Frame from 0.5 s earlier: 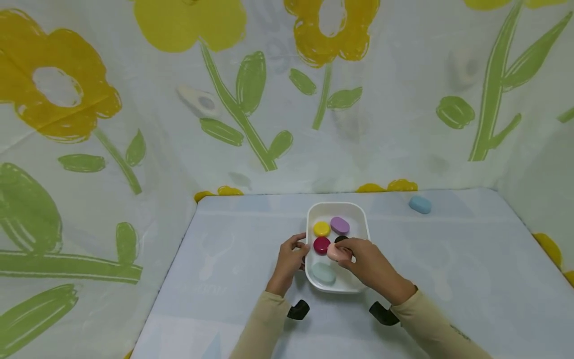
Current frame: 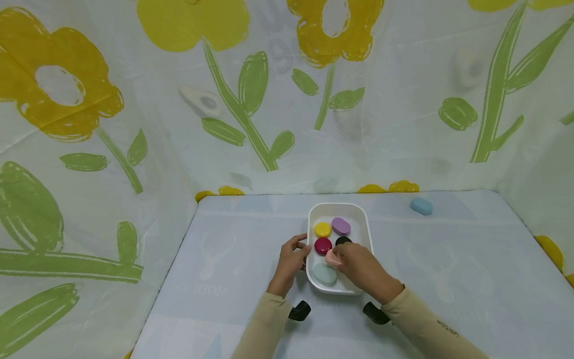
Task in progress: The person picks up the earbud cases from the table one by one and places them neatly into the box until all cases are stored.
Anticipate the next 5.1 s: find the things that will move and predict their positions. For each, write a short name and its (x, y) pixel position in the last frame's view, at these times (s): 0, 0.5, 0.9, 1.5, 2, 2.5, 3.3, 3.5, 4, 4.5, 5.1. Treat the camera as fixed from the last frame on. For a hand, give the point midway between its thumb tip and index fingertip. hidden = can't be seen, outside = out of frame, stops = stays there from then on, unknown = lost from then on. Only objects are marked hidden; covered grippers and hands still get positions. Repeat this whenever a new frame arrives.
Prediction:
blue earbud case: (422, 206) (422, 206) (422, 206) (421, 206) (418, 206) (416, 211) (410, 226) (408, 231) (400, 237) (376, 232) (353, 249)
right hand: (330, 261) (358, 244) (404, 221) (423, 207) (418, 205) (416, 210) (410, 227) (408, 231) (399, 238) (372, 233) (349, 250)

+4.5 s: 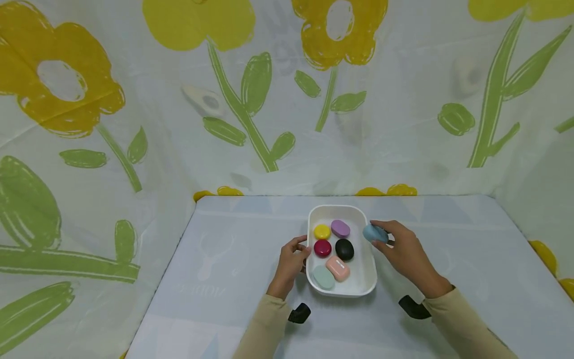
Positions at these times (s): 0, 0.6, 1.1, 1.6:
blue earbud case: (376, 234) (354, 251) (350, 256) (351, 261)
right hand: (372, 235) (349, 252) (345, 259) (348, 263)

